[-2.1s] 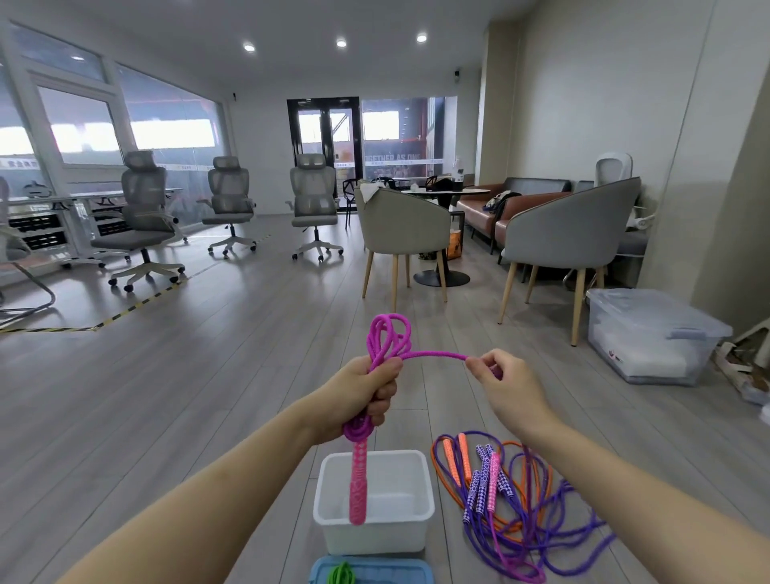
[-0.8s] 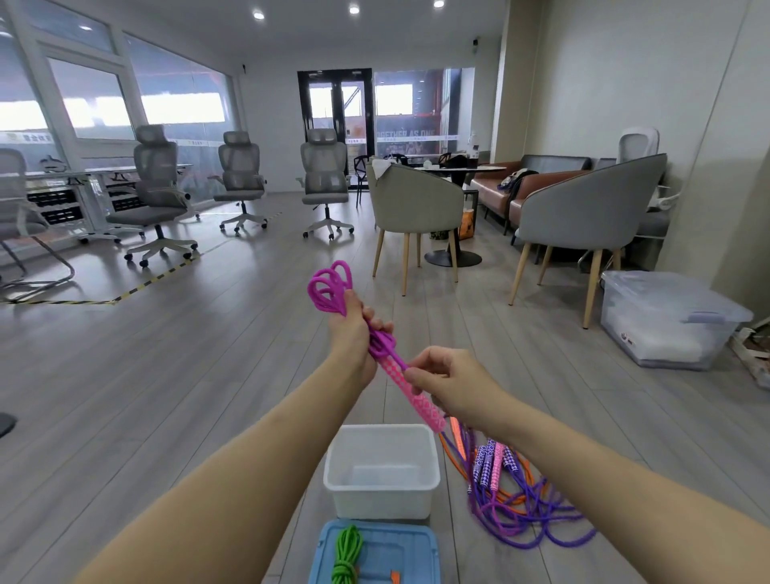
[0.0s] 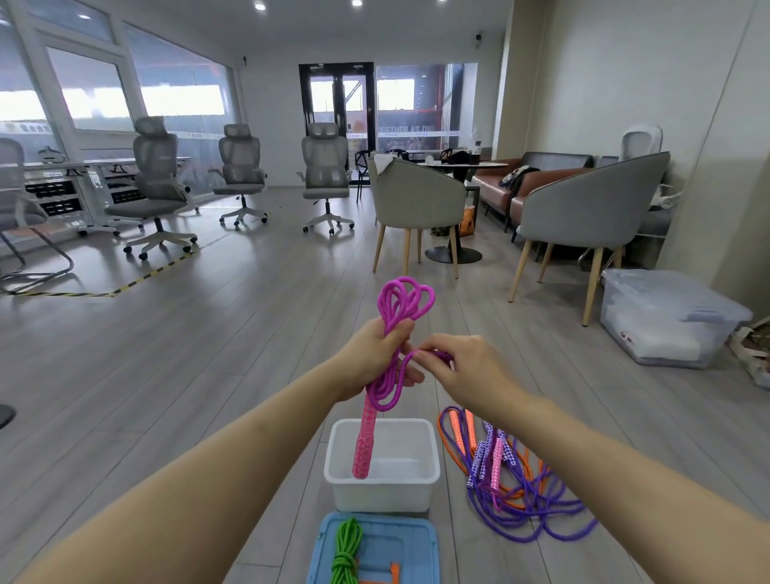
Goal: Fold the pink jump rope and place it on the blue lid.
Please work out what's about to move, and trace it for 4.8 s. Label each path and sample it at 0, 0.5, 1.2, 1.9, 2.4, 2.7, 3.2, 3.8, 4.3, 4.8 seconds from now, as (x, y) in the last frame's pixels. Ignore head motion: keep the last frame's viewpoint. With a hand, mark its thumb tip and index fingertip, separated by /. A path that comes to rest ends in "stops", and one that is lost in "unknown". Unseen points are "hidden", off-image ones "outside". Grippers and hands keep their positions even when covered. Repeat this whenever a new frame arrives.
pink jump rope: (395, 349) (397, 337) (439, 421) (432, 349) (409, 320) (446, 400) (431, 389) (433, 335) (444, 410) (436, 359)
left hand: (413, 320)/(414, 335) (428, 326)/(417, 338) (427, 441)/(424, 431) (446, 325)/(431, 330) (411, 300)/(411, 317) (458, 397)/(446, 387) (449, 396)/(426, 377) (452, 342)/(441, 322) (455, 431)/(442, 415) (451, 386)/(432, 344)
right hand: (414, 350)/(419, 355) (436, 359)/(443, 377) (443, 401)/(442, 403) (457, 386)/(455, 406) (439, 381)/(436, 399) (462, 398)/(468, 414) (435, 363)/(440, 384) (457, 352)/(454, 373) (426, 379)/(444, 390) (450, 369)/(453, 381)

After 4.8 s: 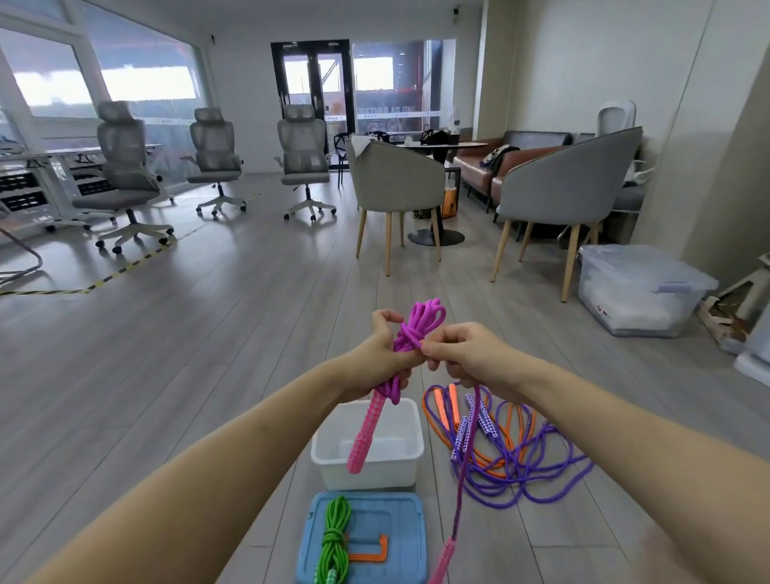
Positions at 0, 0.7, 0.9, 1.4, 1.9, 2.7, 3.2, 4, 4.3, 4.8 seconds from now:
pink jump rope: (409, 337) (411, 317) (421, 307) (445, 324) (420, 379) (447, 412) (416, 330) (438, 300) (433, 300) (437, 307)
left hand: (425, 362)/(406, 323) (421, 345)/(415, 313) (421, 322)/(421, 313) (427, 320)/(430, 336) (416, 381)/(404, 396) (435, 400)/(432, 415) (409, 331)/(413, 349) (439, 317)/(444, 323) (436, 327)/(441, 325) (435, 335)/(445, 331)
right hand: (422, 346)/(425, 357) (421, 316)/(411, 318) (430, 310)/(419, 314) (444, 350)/(451, 367) (421, 362)/(439, 384) (437, 392)/(454, 399) (434, 333)/(443, 360) (455, 307)/(441, 314) (450, 309)/(440, 316) (456, 319)/(442, 318)

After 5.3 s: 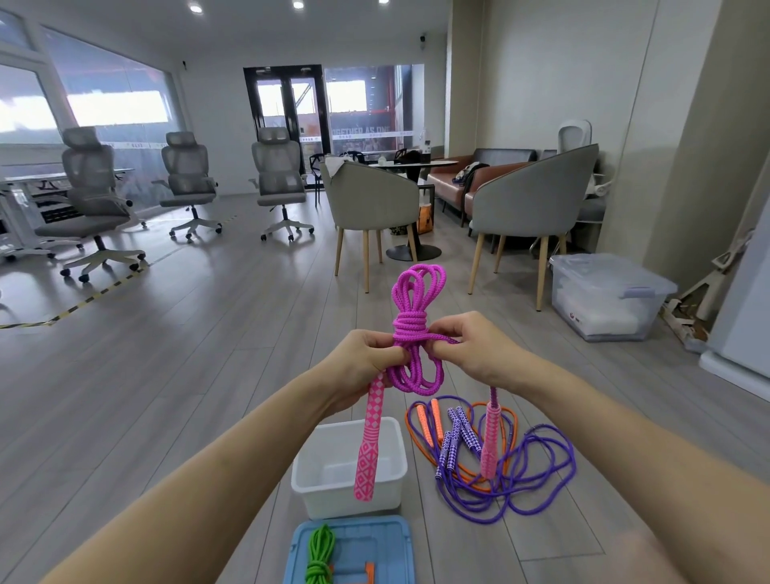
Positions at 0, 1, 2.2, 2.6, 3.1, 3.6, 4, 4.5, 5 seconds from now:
pink jump rope: (410, 328) (410, 330) (399, 340) (398, 341) (392, 331) (376, 319) stops
left hand: (407, 358)/(417, 360) (414, 354)/(427, 356) (400, 318)/(403, 348) (395, 318)/(405, 353) (388, 303)/(398, 332) (385, 301)/(388, 328) (381, 302)/(387, 327) (391, 306)/(393, 331) (390, 312)/(391, 324)
right hand: (426, 342)/(417, 343) (414, 365)/(419, 342) (408, 357)/(411, 349) (401, 345)/(421, 353) (427, 343)/(439, 363) (428, 429)/(427, 419) (443, 346)/(441, 352) (460, 325)/(448, 331) (459, 326)/(445, 334)

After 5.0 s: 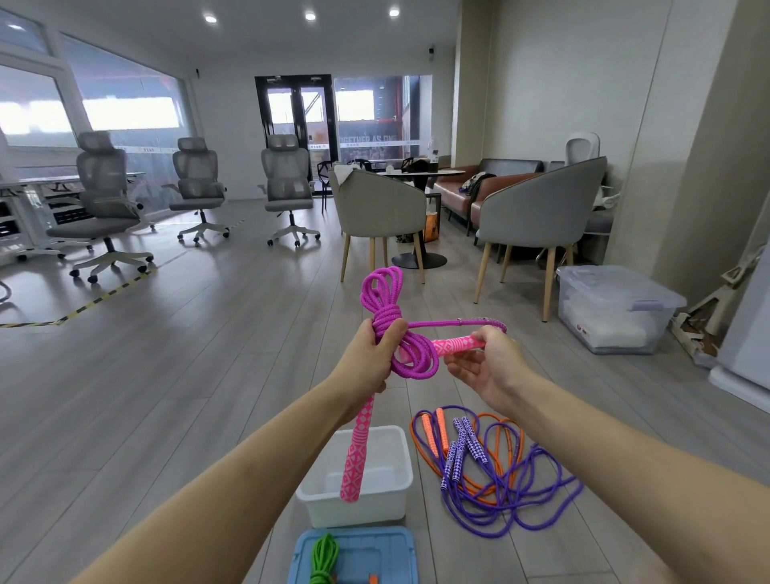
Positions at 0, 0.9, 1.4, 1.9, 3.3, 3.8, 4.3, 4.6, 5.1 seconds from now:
pink jump rope: (389, 323) (390, 310) (370, 311) (366, 307) (423, 370) (419, 373) stops
left hand: (404, 320)/(404, 332) (404, 308)/(409, 332) (383, 303)/(383, 313) (374, 302)/(381, 310) (436, 347)/(442, 357) (432, 349)/(439, 362) (442, 369)/(435, 381) (438, 375)/(428, 380) (444, 378)/(442, 367)
right hand: (471, 336)/(458, 343) (420, 331)/(403, 332) (403, 410)/(400, 358) (388, 393)/(387, 397) (432, 331)/(424, 324) (438, 335)/(444, 315) (434, 347)/(442, 328) (445, 363)/(448, 341) (444, 328)/(451, 320)

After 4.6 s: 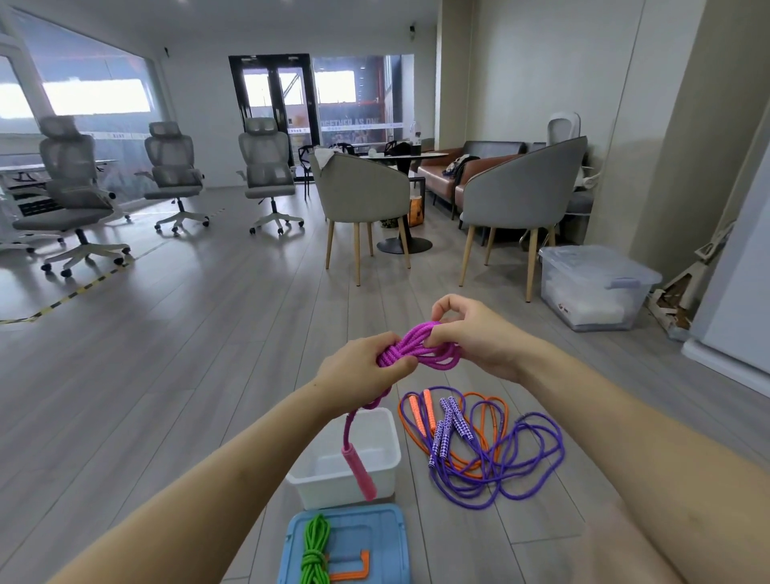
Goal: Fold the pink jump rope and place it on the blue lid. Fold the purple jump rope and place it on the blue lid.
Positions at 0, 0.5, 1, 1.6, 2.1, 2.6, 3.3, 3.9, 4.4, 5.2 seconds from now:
pink jump rope: (395, 356) (399, 358) (410, 363) (398, 358) (399, 368) (413, 364) (382, 500) (348, 547) (345, 552) (346, 557)
left hand: (419, 354)/(409, 359) (425, 356)/(423, 346) (437, 360)/(428, 365) (416, 345)/(409, 335) (402, 330)/(412, 342) (409, 448)/(405, 406) (367, 576)/(370, 556) outside outside (424, 490)/(427, 485)
right hand: (426, 342)/(429, 321) (424, 307)/(431, 299) (431, 298)/(424, 296) (421, 305)/(427, 299) (421, 304)/(413, 311) (416, 316)/(398, 323) (366, 508)/(378, 498) (334, 550)/(344, 539) (345, 566)/(346, 560) (457, 500)/(456, 497)

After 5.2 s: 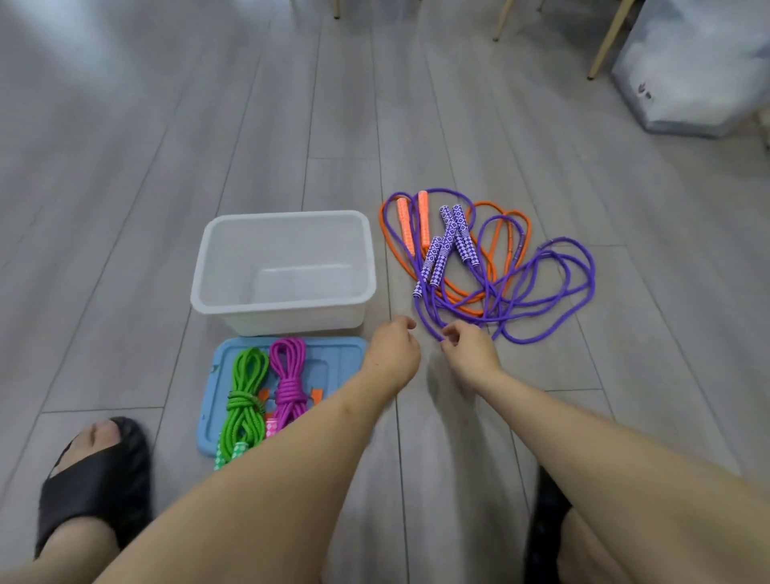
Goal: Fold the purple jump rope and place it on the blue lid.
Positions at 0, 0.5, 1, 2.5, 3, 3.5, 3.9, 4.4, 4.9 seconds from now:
purple jump rope: (475, 293) (464, 300) (490, 266) (342, 98) (359, 120) outside (244, 85) (379, 164) (356, 175)
left hand: (404, 333)/(408, 325) (402, 330)/(409, 326) (448, 224)/(444, 203) outside outside unknown
right hand: (446, 344)/(444, 338) (439, 335)/(447, 332) (553, 169)/(543, 174) outside outside (260, 222)/(192, 177) (484, 155)/(460, 150) (444, 72)/(484, 19) (531, 25)/outside

